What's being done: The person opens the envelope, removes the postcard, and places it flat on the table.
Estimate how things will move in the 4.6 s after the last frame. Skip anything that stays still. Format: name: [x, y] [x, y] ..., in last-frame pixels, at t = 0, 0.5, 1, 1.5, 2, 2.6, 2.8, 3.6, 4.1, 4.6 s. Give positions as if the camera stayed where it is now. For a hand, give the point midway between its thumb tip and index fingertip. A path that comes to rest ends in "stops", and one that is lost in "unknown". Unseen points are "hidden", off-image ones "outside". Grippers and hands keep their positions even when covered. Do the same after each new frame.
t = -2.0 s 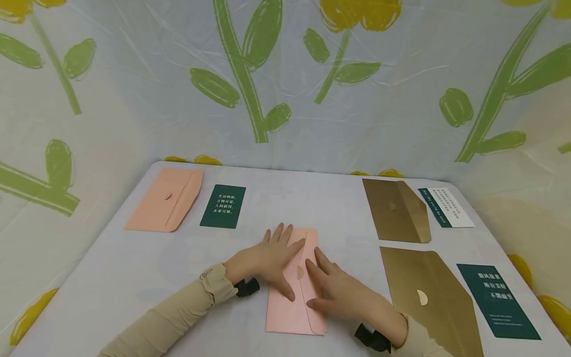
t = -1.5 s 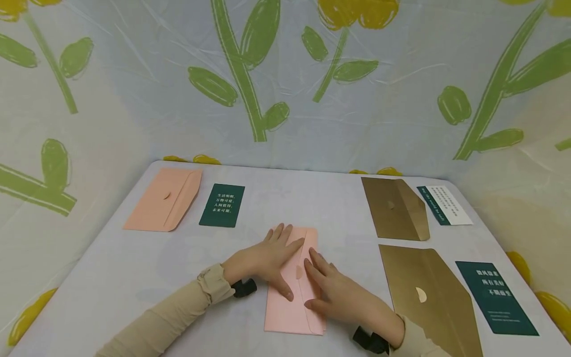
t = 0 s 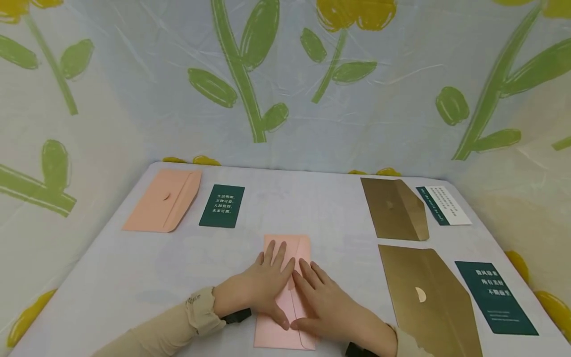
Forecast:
right hand: [293, 297] [293, 295] [294, 294] [293, 294] [294, 294] [294, 294] [295, 293] [310, 288] [319, 296] [317, 297]

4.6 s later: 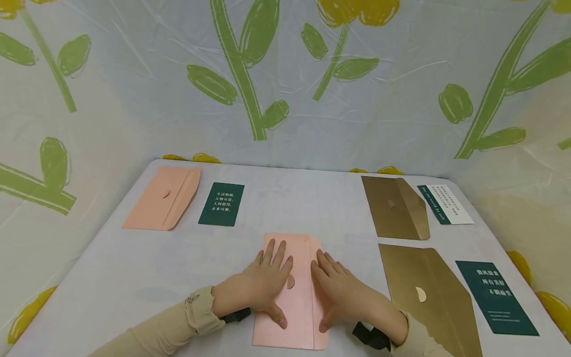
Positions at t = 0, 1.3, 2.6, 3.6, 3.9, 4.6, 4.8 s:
left hand: [291, 293] [312, 282] [309, 279] [309, 284] [312, 290] stops

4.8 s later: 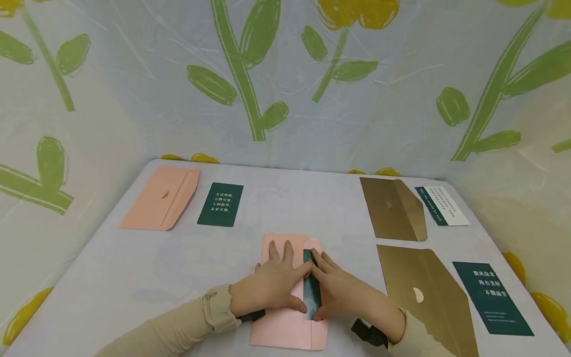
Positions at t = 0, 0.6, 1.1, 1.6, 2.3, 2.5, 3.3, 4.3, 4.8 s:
dark green postcard: [312, 285] [315, 286] [316, 286] [316, 286] [317, 286] [317, 286] [320, 287] [325, 287] [331, 287]

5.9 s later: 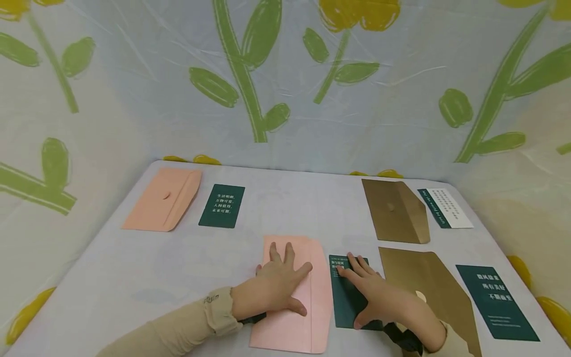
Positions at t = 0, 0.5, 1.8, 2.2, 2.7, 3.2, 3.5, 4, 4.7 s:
pink envelope: [291, 293] [290, 293] [292, 298] [292, 299] [293, 292] [293, 276] [292, 270] [291, 269] [291, 256]
dark green postcard: [353, 292] [356, 291] [356, 292] [357, 292] [356, 287] [352, 273] [350, 268] [349, 267] [344, 256]
left hand: [308, 293] [307, 288] [309, 294] [312, 312] [316, 318] [316, 301] [314, 293] [314, 294] [310, 278]
right hand: [345, 299] [350, 299] [349, 298] [349, 299] [348, 294] [344, 280] [341, 274] [343, 287] [339, 274]

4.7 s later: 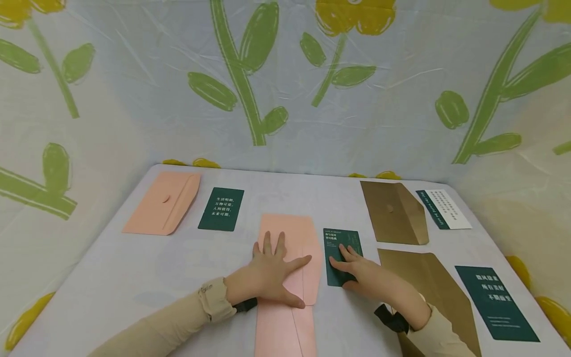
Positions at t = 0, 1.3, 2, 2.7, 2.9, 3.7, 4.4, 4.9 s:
pink envelope: [290, 258] [289, 226] [288, 217] [287, 209] stops
dark green postcard: [344, 258] [339, 235] [336, 222] [337, 217] stops
left hand: [309, 280] [306, 244] unknown
right hand: [338, 275] [331, 250] [327, 235] [328, 229] [329, 228] [330, 224] [328, 213] [307, 245]

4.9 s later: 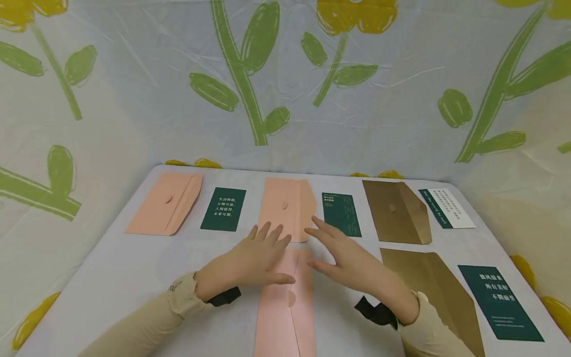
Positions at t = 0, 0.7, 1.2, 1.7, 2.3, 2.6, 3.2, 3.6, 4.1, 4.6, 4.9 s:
left hand: [293, 258] [291, 317] stops
right hand: [309, 245] [296, 317] [293, 318] [294, 318] [293, 318] [292, 318] [292, 320] [302, 312] [318, 313] stops

